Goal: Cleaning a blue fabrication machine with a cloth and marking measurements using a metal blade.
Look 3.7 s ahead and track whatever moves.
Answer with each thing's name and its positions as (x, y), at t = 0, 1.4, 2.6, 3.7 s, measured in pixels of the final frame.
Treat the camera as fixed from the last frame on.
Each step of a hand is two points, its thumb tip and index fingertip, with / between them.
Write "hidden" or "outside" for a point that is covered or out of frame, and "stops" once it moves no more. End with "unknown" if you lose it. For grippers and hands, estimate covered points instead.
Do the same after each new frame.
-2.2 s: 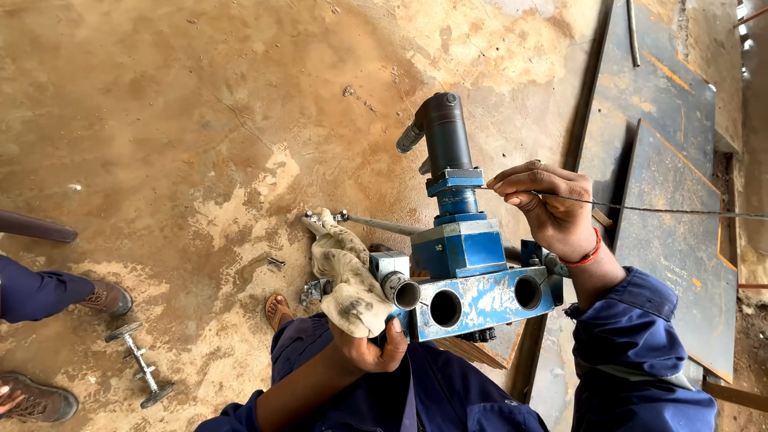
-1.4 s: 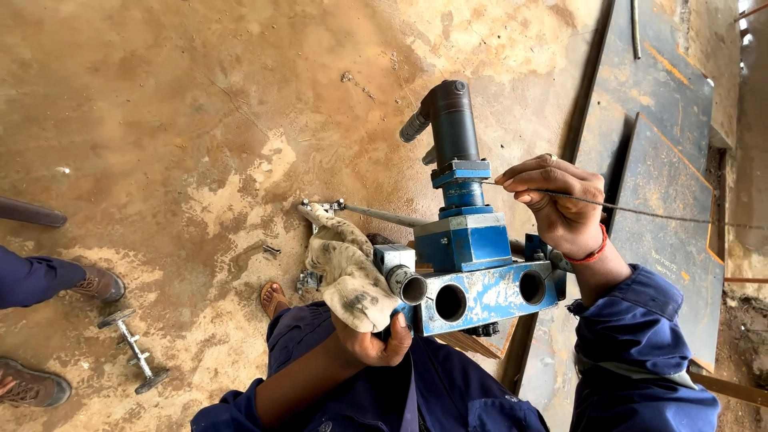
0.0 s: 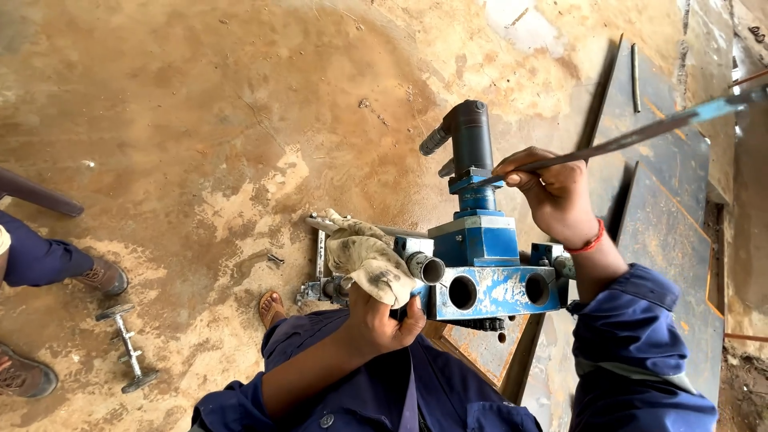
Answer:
long metal saw blade with blue end: (618, 143) (375, 132) (370, 133) (447, 120)
right hand: (509, 173)/(502, 172) (429, 187)/(444, 166) (434, 184)/(450, 167) (448, 183)/(480, 168)

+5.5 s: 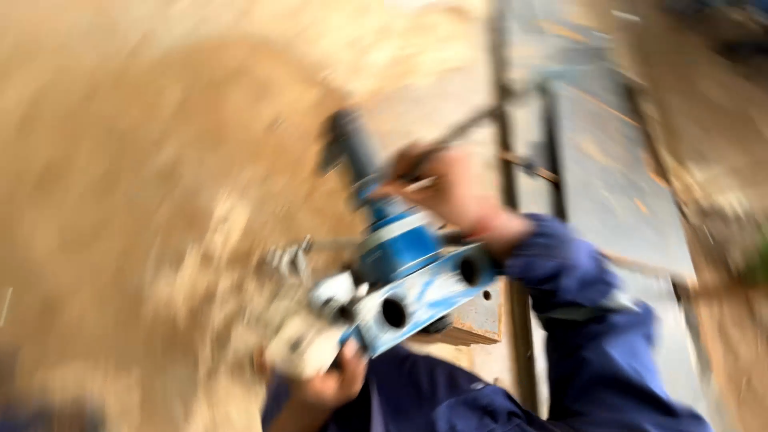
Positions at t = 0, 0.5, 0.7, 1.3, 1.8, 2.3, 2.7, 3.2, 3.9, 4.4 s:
long metal saw blade with blue end: (466, 126) (410, 136) (423, 127) (399, 131) (379, 107) (404, 83) (594, 222) (561, 287) (555, 311) (550, 308)
dirty off-white cloth: (302, 346) (295, 297) (292, 277) (282, 215) (266, 238) (250, 194) (367, 190) (360, 196) (333, 198) (334, 199)
right hand: (386, 192)/(404, 186) (366, 191)/(379, 179) (363, 193)/(366, 184) (353, 200)/(350, 189) (338, 195)/(339, 189) (364, 182)/(363, 177) (528, 237)/(515, 232) (507, 272)/(497, 266) (499, 282)/(491, 274) (497, 281)/(489, 274)

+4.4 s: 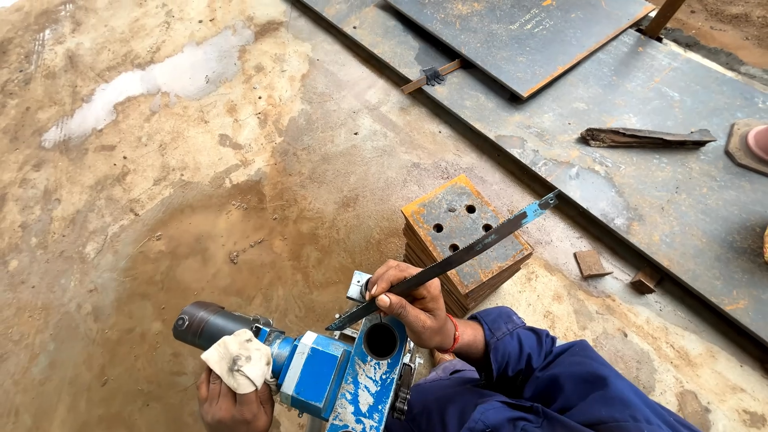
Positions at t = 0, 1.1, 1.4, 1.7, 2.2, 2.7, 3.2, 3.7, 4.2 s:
long metal saw blade with blue end: (445, 264) (451, 256) (451, 255) (448, 253) (452, 248) (452, 250) (451, 248) stops
dirty off-white cloth: (238, 359) (238, 370) (245, 359) (266, 325) (273, 343) (279, 342) (276, 318) (283, 330) (281, 318)
left hand: (263, 371)/(252, 347) (257, 360)/(240, 350) (263, 358)/(235, 345) (275, 327)/(265, 324) (285, 315)/(285, 312) (301, 308)/(277, 323) (295, 327)/(273, 328) (304, 321)/(282, 324) (300, 319)/(275, 326)
right hand: (382, 298)/(375, 296) (385, 292)/(375, 289) (384, 290)/(375, 285) (383, 286)/(374, 283) stops

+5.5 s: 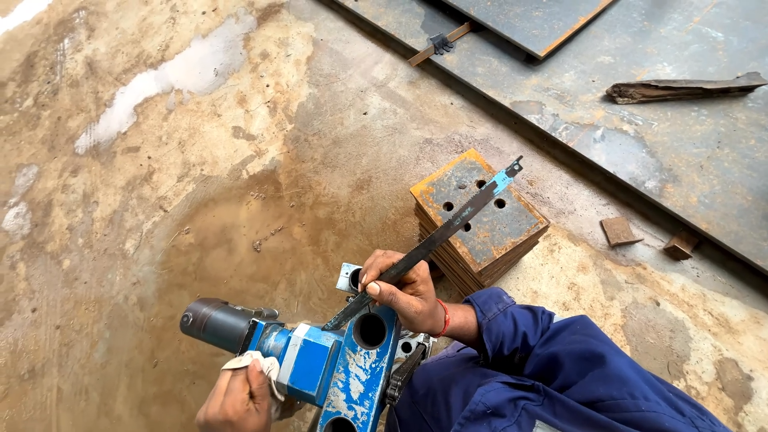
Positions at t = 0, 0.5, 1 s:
dirty off-white cloth: (258, 370) (256, 336) (245, 367)
left hand: (255, 361)/(252, 356) (275, 350)/(265, 330) (265, 376)/(247, 356)

